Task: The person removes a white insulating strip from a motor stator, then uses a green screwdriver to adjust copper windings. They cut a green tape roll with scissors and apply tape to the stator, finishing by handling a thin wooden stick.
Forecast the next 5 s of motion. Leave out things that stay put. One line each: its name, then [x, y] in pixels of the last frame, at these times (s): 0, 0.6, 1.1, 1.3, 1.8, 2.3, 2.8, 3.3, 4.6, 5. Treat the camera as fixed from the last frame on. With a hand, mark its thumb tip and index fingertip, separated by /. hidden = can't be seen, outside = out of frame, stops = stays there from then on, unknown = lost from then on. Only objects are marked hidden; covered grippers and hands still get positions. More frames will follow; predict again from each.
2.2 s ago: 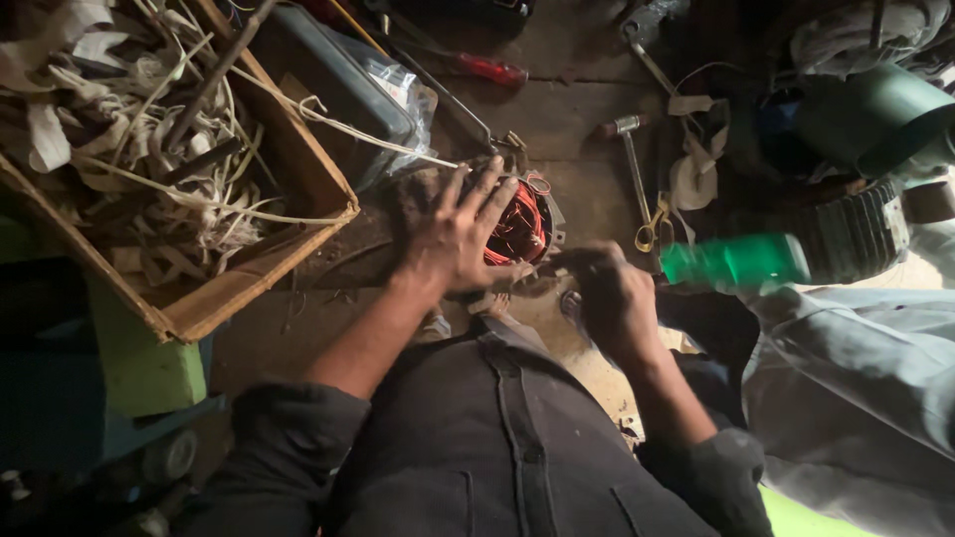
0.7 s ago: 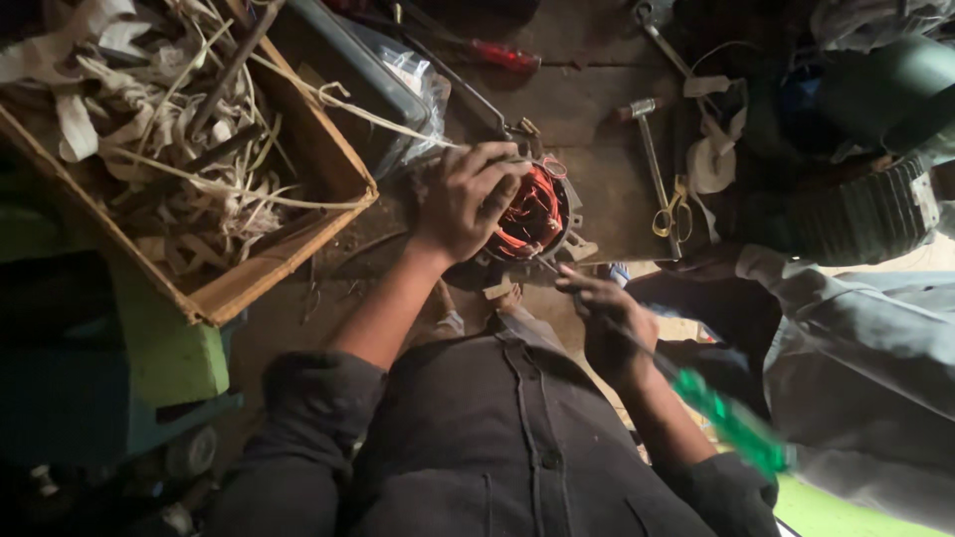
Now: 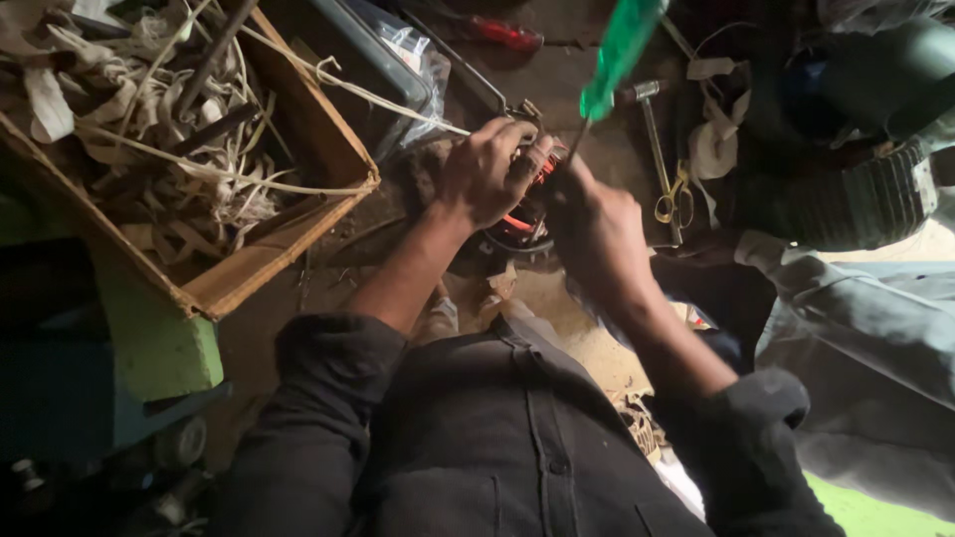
green-handled screwdriver: [594, 107] [650, 387] [604, 389] [611, 244] [683, 246] [605, 145] [763, 122] [729, 95] [705, 170] outside
motor stator with copper windings: [518, 201] [527, 197] [523, 204] [521, 195] [526, 197] [511, 192] [506, 193] [513, 201] [543, 215] [545, 215]
left hand: [545, 142]/[533, 134] [539, 136]/[530, 130] [532, 138]/[527, 130] [534, 136]/[527, 127] [527, 171]/[523, 144] [512, 239]/[507, 218] [528, 236]/[501, 211] [528, 229]/[503, 215] [536, 209]/[506, 165] [541, 218]/[513, 175]
right hand: [548, 195]/[548, 155] [578, 297]/[567, 298] [546, 308]/[542, 297] [551, 254]/[543, 242] [585, 267]/[573, 238] [566, 215]/[553, 189] [632, 172]/[623, 170] [591, 123]/[594, 124] [585, 159]/[585, 169] [549, 59]/[543, 67]

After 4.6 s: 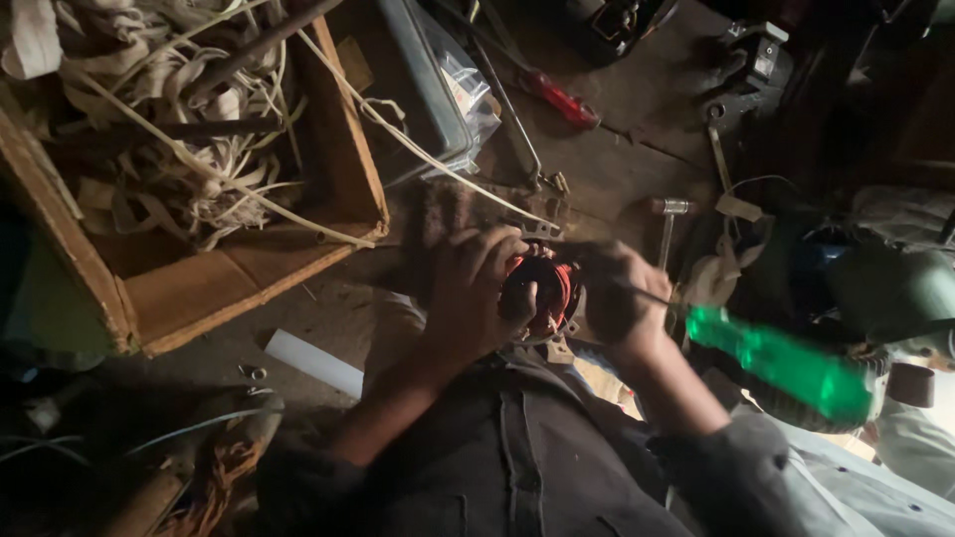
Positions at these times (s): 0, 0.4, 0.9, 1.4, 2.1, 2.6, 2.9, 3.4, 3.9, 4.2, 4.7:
green-handled screwdriver: [701, 321] [646, 73] [620, 395] [575, 274] [818, 260] [758, 289] [673, 416] [917, 321] [608, 224] [592, 240] [592, 240]
motor stator with copper windings: [534, 291] [536, 288] [532, 287] [520, 276] [538, 287] [529, 287] [524, 284] [518, 275] [509, 257] [504, 248] [518, 258]
left hand: [530, 286]/[518, 237] [531, 294]/[521, 246] [542, 300]/[502, 231] [535, 284]/[505, 218] [537, 274]/[515, 244] [518, 259]/[499, 246] [514, 254]/[493, 243] [503, 234]/[491, 225] [509, 191]/[505, 175] [576, 168]/[560, 140] [520, 241]/[504, 204]
right hand: [595, 256]/[591, 265] [598, 147]/[589, 150] [547, 298]/[548, 278] [535, 281]/[517, 257] [635, 234]/[644, 230] [604, 266]/[586, 264] [576, 307]/[574, 303] [738, 299]/[710, 292] [603, 241]/[609, 227] [561, 245]/[574, 236] [687, 137]/[698, 104]

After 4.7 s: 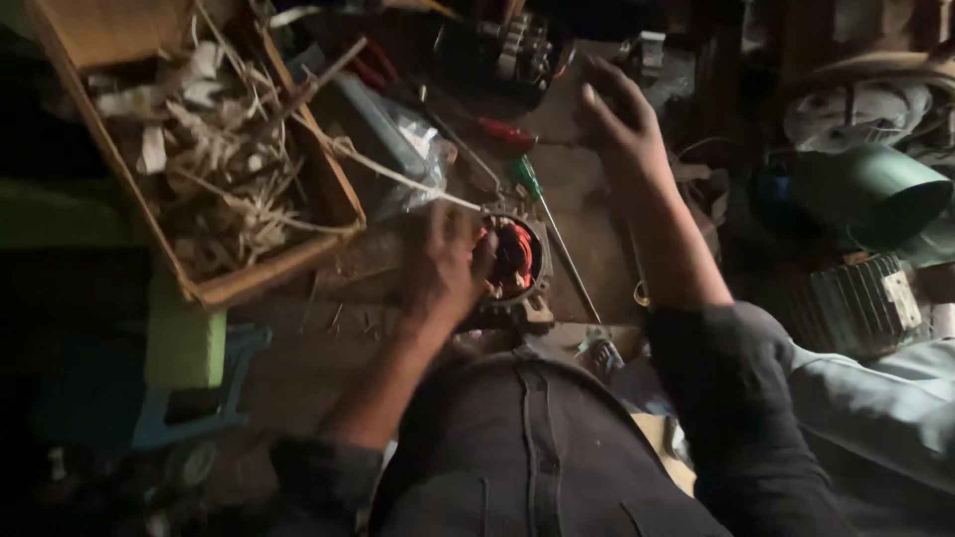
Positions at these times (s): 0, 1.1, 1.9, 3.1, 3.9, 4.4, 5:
left hand: [492, 236]/[470, 210] [459, 260]/[467, 247] [472, 380]/[470, 361] [529, 246]/[535, 245] [531, 242]/[544, 243] [472, 268]/[465, 261] [476, 276]/[474, 267]
right hand: [584, 113]/[586, 91] [742, 316]/[703, 308] [545, 297]/[547, 292] [550, 283]/[554, 277] [544, 293]/[545, 262] [554, 295]/[554, 277] [542, 272]/[545, 264]

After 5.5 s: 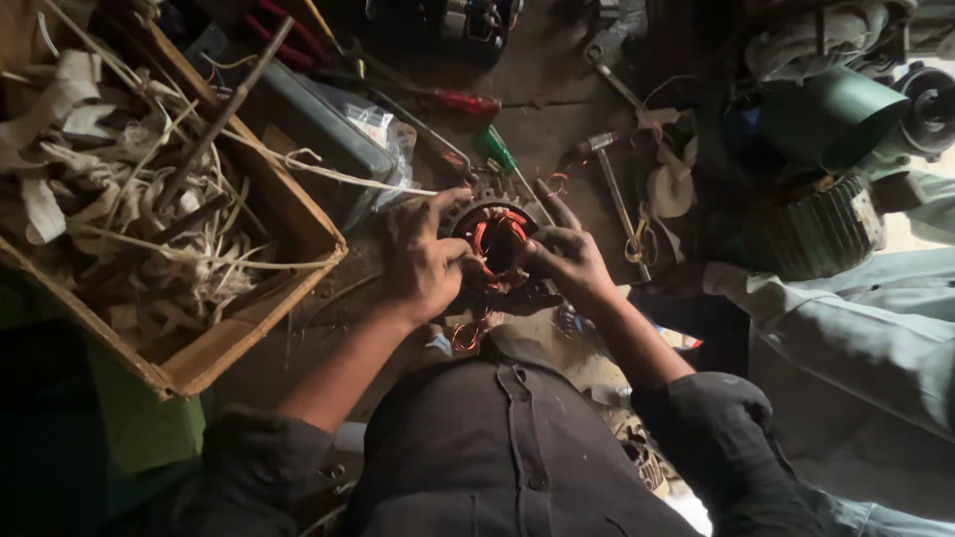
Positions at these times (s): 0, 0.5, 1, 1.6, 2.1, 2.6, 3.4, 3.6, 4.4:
large curled green insulation sheet: [830, 119] [830, 119] [830, 119] [830, 119] [947, 37] [670, 156] [658, 219] [639, 226] [577, 258]
left hand: [461, 259]/[466, 262] [470, 284]/[462, 275] [496, 375]/[505, 349] [472, 228]/[446, 226] [457, 268]/[439, 261] [599, 257]/[593, 219] [631, 282]/[633, 204] [601, 256]/[642, 211] [571, 215]/[560, 209]
right hand: [529, 249]/[526, 256] [531, 271]/[529, 246] [522, 366]/[511, 342] [667, 216]/[671, 204] [846, 102]/[889, 90] [695, 194]/[703, 183] [661, 237]/[652, 211] [643, 235]/[639, 207] [604, 254]/[587, 231]

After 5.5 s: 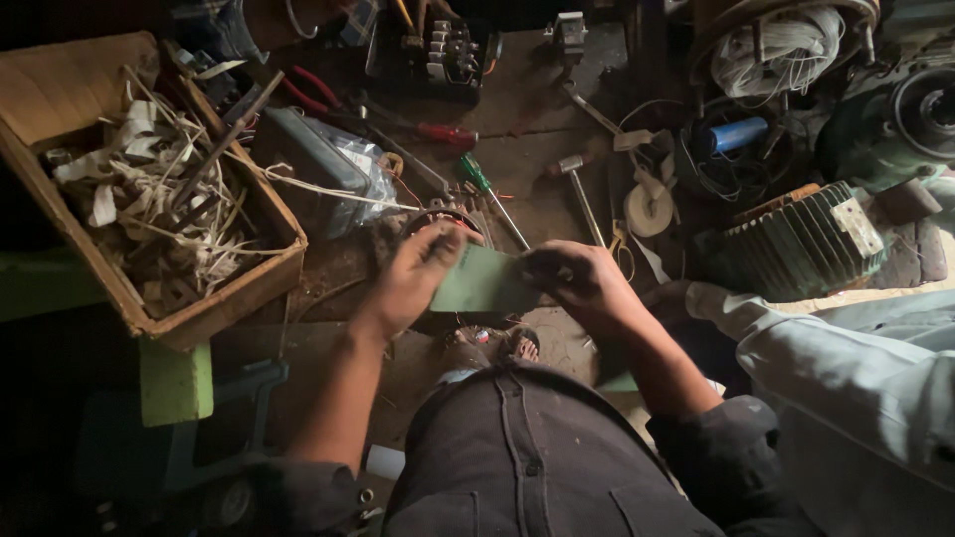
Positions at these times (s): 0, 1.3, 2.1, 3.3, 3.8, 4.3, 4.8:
large curled green insulation sheet: [489, 280] [563, 268] [551, 201] [639, 179] [621, 170] [656, 152] [656, 152]
brass-handled scissors: [616, 239] hidden [612, 236] [605, 216] [613, 264] [634, 193] [630, 198]
green insulation paper piece: hidden hidden hidden hidden hidden [562, 133] [581, 173]
left hand: [467, 240]/[480, 246] [447, 309]/[459, 274] [499, 202]/[483, 173] [538, 159]/[533, 133] [545, 155]/[536, 126] [556, 121]/[538, 105] [560, 177]/[548, 166]
right hand: [527, 280]/[522, 268] [517, 294]/[503, 264] [611, 245]/[618, 243] [604, 257]/[585, 224] [606, 264]/[600, 257] [621, 218]/[611, 236] [578, 256]/[577, 244]

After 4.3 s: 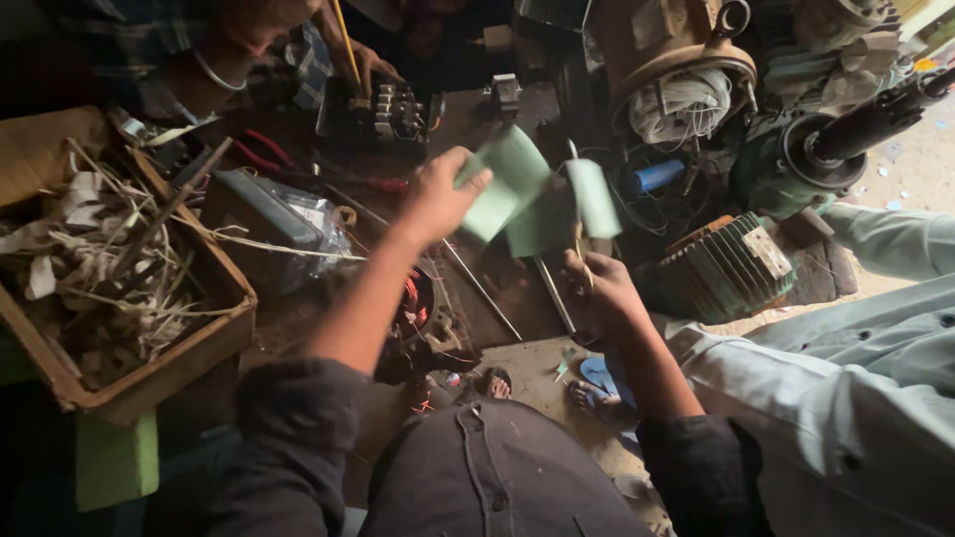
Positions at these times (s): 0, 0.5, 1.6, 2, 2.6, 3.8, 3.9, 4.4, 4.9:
brass-handled scissors: [577, 231] [571, 238] [524, 294] [528, 306] [558, 285] [555, 261] [537, 257] [436, 293] [481, 262]
green insulation paper piece: [503, 182] [520, 218] [504, 189] [523, 191] [567, 231] [467, 267] [440, 264] [330, 282] [345, 300]
left hand: [495, 171]/[479, 157] [500, 223]/[490, 213] [478, 199]/[470, 199] [496, 201]/[484, 202] [542, 234]/[534, 231] [505, 308]/[509, 292] [481, 296]/[484, 279] [383, 255]/[377, 236] [396, 303]/[409, 288]
right hand: [566, 256]/[560, 273] [526, 295]/[526, 283] [509, 386]/[509, 373] [507, 382]/[512, 379] [533, 344]/[522, 347] [527, 330]/[526, 314] [517, 329]/[518, 316] [422, 385]/[417, 344] [442, 343]/[446, 329]

